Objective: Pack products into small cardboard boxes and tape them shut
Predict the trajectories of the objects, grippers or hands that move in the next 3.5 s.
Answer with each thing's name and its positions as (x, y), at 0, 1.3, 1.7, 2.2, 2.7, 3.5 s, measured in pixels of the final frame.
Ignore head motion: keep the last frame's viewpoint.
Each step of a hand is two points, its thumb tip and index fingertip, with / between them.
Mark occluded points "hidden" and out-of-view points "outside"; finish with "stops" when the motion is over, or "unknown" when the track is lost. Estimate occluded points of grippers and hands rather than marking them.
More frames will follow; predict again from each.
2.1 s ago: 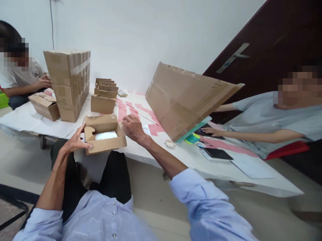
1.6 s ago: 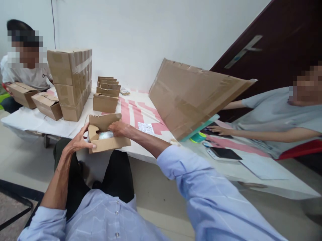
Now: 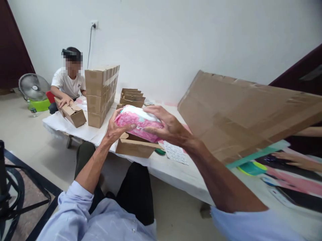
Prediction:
open small cardboard box: (136, 145) (136, 145) (136, 145) (143, 136) (137, 126) hidden
pink wipes pack: (139, 123) (136, 103) (127, 83) (128, 117) (118, 117) hidden
green utility knife: (160, 152) (160, 152) (160, 152) (160, 152) (160, 152) (152, 140)
left hand: (136, 126)/(127, 109) (132, 105)/(125, 98) (121, 84)/(115, 83) (125, 113)/(121, 115) (113, 115)/(116, 118) unknown
right hand: (142, 127)/(140, 111) (151, 99)/(144, 97) (152, 118)/(152, 112) (151, 129)/(151, 129) (145, 120)/(147, 122) (150, 141)/(150, 138)

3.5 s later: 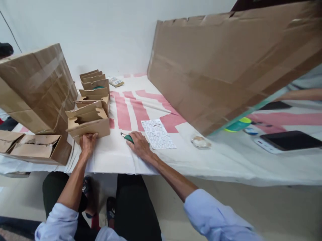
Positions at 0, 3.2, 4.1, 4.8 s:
open small cardboard box: hidden (82, 108) (84, 102) (86, 99)
dark green jar: (99, 88) (105, 89) (104, 83) (104, 83)
right hand: (128, 140)/(127, 135) (103, 100)/(110, 95) (136, 93)/(136, 90) (177, 141)/(175, 140)

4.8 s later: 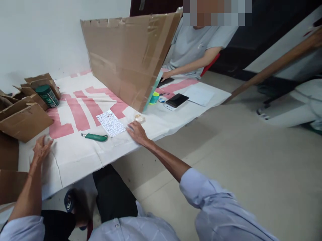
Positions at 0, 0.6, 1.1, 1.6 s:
green utility knife: (96, 137) (98, 137) (98, 138) (100, 142)
left hand: (54, 138)/(48, 137) (95, 137)/(95, 132) (102, 140)/(99, 135) (105, 147)/(102, 139)
right hand: (127, 129)/(126, 128) (122, 123)/(123, 125) (111, 115)/(114, 116) (109, 114)/(111, 116)

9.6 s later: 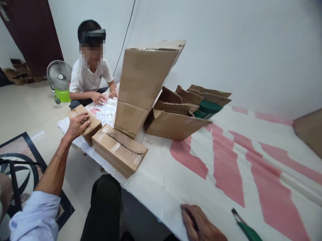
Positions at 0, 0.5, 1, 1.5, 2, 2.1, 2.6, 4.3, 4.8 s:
green utility knife: (247, 229) (247, 229) (247, 229) (250, 212) (270, 231) stops
right hand: (184, 212)/(180, 208) (181, 208)/(176, 204) (178, 187)/(176, 186) (258, 236)/(261, 229) outside outside outside unknown

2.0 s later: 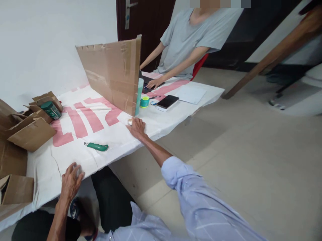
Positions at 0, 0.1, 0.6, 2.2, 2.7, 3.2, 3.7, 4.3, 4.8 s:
green utility knife: (97, 147) (97, 147) (97, 147) (97, 147) (97, 147) (97, 147) (97, 155) (95, 162) (95, 162)
clear tape roll: (131, 123) (131, 123) (118, 137) hidden (123, 113) (124, 123) (126, 135) stops
closed small cardboard box: (16, 190) (16, 190) (16, 190) (16, 190) (16, 190) (16, 190) (30, 190) (34, 186) (68, 169)
right hand: (128, 125)/(131, 119) (128, 125)/(130, 120) (116, 140)/(115, 134) unknown

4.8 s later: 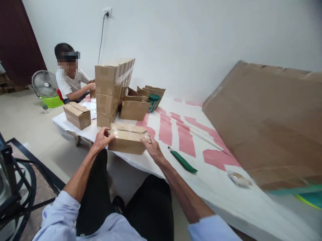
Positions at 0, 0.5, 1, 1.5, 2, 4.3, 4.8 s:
closed small cardboard box: (128, 139) (149, 151) (150, 154) (153, 148) (156, 148) (160, 154) (168, 153)
left hand: (113, 136)/(110, 130) (132, 143)/(130, 141) (135, 147)/(133, 142) (135, 142)/(132, 137) (137, 142)/(136, 134) (142, 163)/(140, 136) (153, 167)/(148, 135)
right hand: (140, 137)/(141, 136) (168, 150)/(166, 146) (170, 152)/(172, 148) (172, 142)/(170, 141) (179, 138)/(179, 137) (184, 150)/(187, 148) (195, 153)/(196, 150)

